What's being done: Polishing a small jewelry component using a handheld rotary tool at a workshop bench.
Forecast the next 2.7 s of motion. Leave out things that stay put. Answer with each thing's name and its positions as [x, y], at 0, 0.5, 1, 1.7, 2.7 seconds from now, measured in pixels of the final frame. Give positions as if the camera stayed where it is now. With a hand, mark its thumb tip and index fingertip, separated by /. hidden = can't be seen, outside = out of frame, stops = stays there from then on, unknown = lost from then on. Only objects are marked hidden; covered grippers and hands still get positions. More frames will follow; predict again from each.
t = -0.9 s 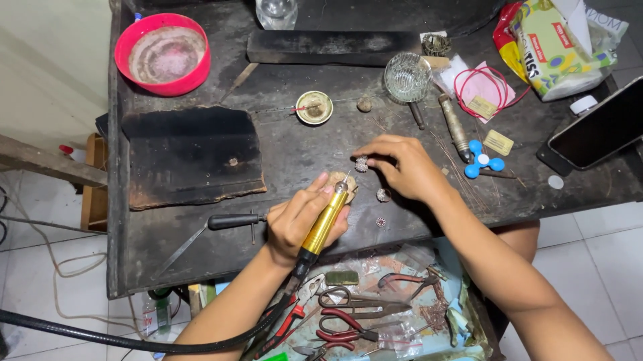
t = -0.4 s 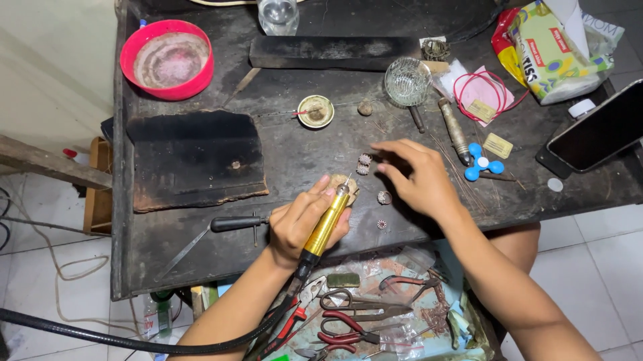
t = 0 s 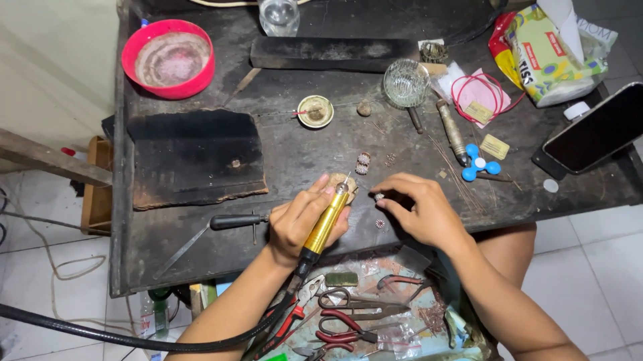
gold rotary tool with black cable: [325, 225] [294, 207] stops
small silver jewelry component: [380, 199] [346, 158] [353, 171] [357, 174] [358, 174]
left hand: [345, 206]/[337, 194] [316, 192]/[306, 179] [316, 187]/[306, 179] [319, 189]/[309, 180] [320, 192]/[310, 181]
right hand: [378, 201]/[373, 189] [350, 162]/[350, 150] [358, 178]/[360, 166] [362, 185]/[365, 170] [354, 195]/[366, 174]

